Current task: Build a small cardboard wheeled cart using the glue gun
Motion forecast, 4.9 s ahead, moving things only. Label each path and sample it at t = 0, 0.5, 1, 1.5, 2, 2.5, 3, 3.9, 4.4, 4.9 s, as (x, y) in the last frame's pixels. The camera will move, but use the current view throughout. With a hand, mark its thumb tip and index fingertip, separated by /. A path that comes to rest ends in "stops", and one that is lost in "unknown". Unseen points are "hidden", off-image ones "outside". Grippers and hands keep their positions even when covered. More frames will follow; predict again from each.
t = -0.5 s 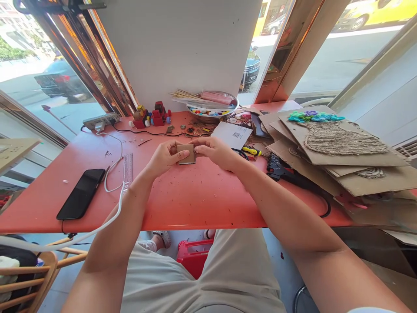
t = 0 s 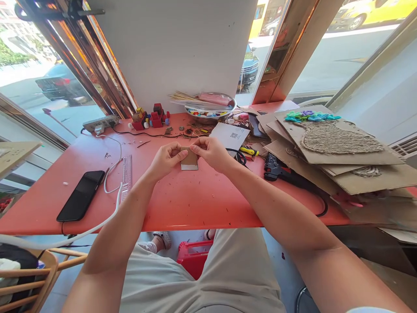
folded cardboard strip: (189, 158) (192, 161) (192, 154) (191, 160) (190, 160) (191, 163) (188, 144) (185, 154) (194, 143) (197, 142)
left hand: (196, 152)/(180, 157) (199, 154)/(182, 158) (188, 139)/(194, 152) (194, 142)/(195, 161) (190, 143)/(194, 157) (193, 148)/(197, 162) (181, 134)/(186, 144) (182, 135)/(184, 143) (172, 136)/(169, 139) (184, 161)/(181, 158)
right hand: (183, 149)/(191, 152) (185, 149)/(192, 151) (183, 142)/(196, 145) (184, 141)/(201, 151) (182, 141)/(195, 158) (183, 144)/(196, 161) (181, 154)/(176, 132) (181, 153)/(174, 140) (191, 148)/(186, 135) (196, 146)/(190, 135)

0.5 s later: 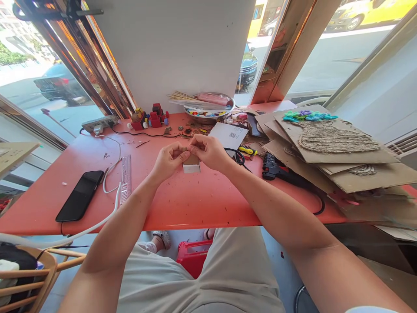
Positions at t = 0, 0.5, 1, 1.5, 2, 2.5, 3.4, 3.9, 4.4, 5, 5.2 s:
folded cardboard strip: (191, 161) (191, 154) (190, 159) (189, 160) (189, 162) (187, 144) (184, 154) (193, 143) (196, 142) (192, 149) (191, 149)
left hand: (198, 154)/(181, 158) (187, 138)/(193, 152) (193, 141)/(194, 160) (189, 143)/(193, 157) (192, 147)/(196, 162) (180, 134)/(185, 143) (181, 135)/(183, 143) (171, 136)/(168, 139) (183, 160)/(181, 158) stops
right hand: (184, 148)/(191, 150) (182, 141)/(195, 145) (183, 140)/(200, 151) (181, 141)/(194, 157) (182, 143)/(195, 160) (180, 154)/(175, 132) (180, 152)/(173, 140) (190, 147)/(185, 135) (195, 146)/(189, 135) (189, 155)/(183, 145) (189, 155)/(183, 145)

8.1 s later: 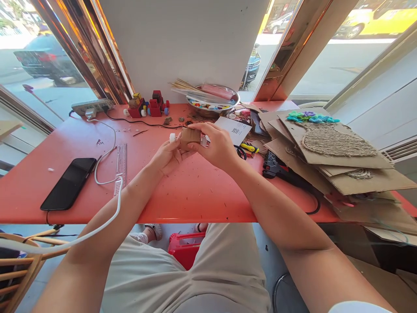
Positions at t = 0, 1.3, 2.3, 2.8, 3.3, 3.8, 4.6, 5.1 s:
folded cardboard strip: (190, 137) (193, 133) (184, 133) (191, 134) (201, 128) (202, 130) (198, 129) (198, 130)
cart base with axle and white wheels: (185, 143) (186, 137) (183, 140) (187, 138) (192, 131) stops
left hand: (184, 132)/(189, 135) (185, 129)/(186, 130) (174, 133)/(183, 122) (182, 132)/(184, 129) (201, 143)/(185, 137) (194, 135)/(190, 132) (189, 132)/(190, 129) (190, 136)/(187, 136)
right hand: (186, 145)/(180, 131) (186, 140)/(185, 126) (177, 141)/(178, 123) (180, 142)/(184, 126) (191, 134)/(195, 120) (193, 136)/(195, 121) (188, 138)/(190, 119) (195, 134)/(184, 114)

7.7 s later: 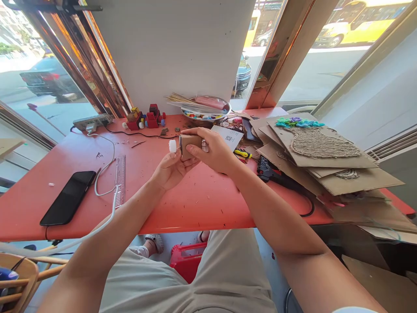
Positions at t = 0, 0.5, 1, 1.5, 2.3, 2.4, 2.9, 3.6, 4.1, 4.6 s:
folded cardboard strip: (190, 146) (184, 142) (179, 142) (181, 145) (190, 149) (191, 150) (194, 143) (185, 146) (189, 150) (184, 166)
cart base with axle and white wheels: (184, 148) (183, 148) (180, 148) (180, 149) (182, 151) (185, 153) (198, 140) (191, 146) (191, 153) (177, 174)
left hand: (185, 146)/(187, 145) (178, 146)/(181, 144) (174, 147)/(175, 136) (174, 145)/(175, 134) (180, 151)/(179, 139) (181, 152)/(179, 141) (185, 151)/(175, 138) (190, 156)/(180, 142) (185, 160)/(180, 142) (179, 159)/(178, 164)
right hand: (183, 146)/(175, 135) (174, 150)/(175, 131) (169, 150)/(177, 133) (174, 154)/(177, 138) (187, 146)/(179, 143) (184, 148)/(178, 144) (178, 148)/(187, 135) (176, 156)/(180, 140) (180, 157)/(180, 146) (177, 171)/(172, 163)

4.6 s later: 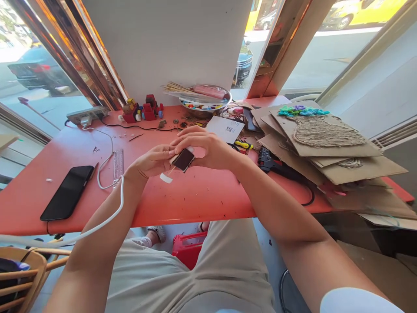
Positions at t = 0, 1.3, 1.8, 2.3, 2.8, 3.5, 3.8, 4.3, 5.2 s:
folded cardboard strip: (183, 159) (157, 125) (163, 130) (163, 130) (166, 133) (168, 132) (159, 129) (144, 136) (157, 127)
cart base with axle and white wheels: (176, 167) (162, 133) (167, 135) (167, 137) (169, 138) (167, 136) (164, 138) (148, 146) (158, 135)
black scissors: hidden (193, 142) (187, 147) (187, 147) (187, 148) (188, 148) (201, 138) (189, 143) (193, 141)
left hand: (177, 151)/(177, 157) (152, 125)/(152, 123) (159, 129)/(157, 129) (160, 128)/(156, 131) (168, 131)/(167, 128) (166, 133)/(159, 133) (156, 125)/(157, 121) (147, 128)/(150, 118) (149, 122)/(152, 115)
right hand: (176, 164)/(171, 156) (182, 148)/(192, 147) (176, 157)/(186, 153) (179, 153)/(187, 154) (178, 152)/(187, 152) (176, 150)/(184, 156) (182, 135)/(191, 145) (176, 148)/(183, 148) (187, 147)/(194, 150)

